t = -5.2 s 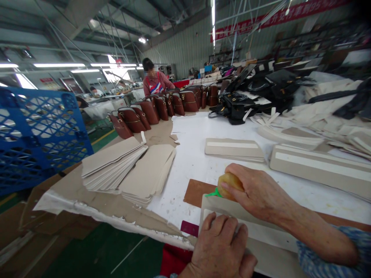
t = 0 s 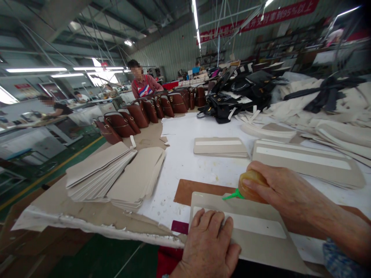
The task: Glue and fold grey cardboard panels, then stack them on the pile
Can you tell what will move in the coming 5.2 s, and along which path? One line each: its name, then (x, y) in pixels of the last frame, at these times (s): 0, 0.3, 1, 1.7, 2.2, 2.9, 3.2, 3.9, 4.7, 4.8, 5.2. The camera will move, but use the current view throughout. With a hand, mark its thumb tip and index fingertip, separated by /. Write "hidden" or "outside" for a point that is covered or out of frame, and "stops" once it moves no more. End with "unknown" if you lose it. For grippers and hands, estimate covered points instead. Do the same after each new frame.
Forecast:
yellow glue bottle with green nozzle: hidden hidden (247, 186) (279, 190) (310, 196) (289, 191) (282, 189) (312, 195) (312, 196) (305, 195) (274, 190)
grey cardboard panel with white strip: (242, 230) (241, 229) (240, 228) (240, 227) (238, 225) stops

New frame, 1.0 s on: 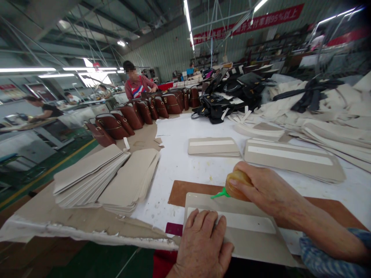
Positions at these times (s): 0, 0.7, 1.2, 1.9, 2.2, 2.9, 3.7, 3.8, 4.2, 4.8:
yellow glue bottle with green nozzle: (239, 185) (268, 187) (297, 193) (278, 188) (271, 187) (299, 191) (299, 193) (292, 192) (264, 188) (306, 194)
right hand: (232, 178)/(242, 183) (261, 178)/(268, 185) (283, 182)/(291, 189) unknown

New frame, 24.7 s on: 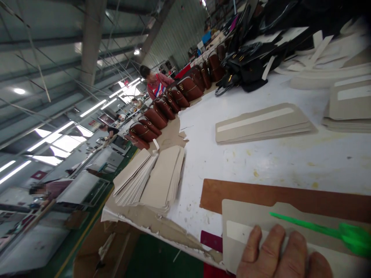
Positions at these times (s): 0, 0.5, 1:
grey cardboard panel with white strip: (293, 239) (293, 240) (302, 256)
left hand: outside/(304, 265) (314, 267)/(312, 256) outside/(321, 256)

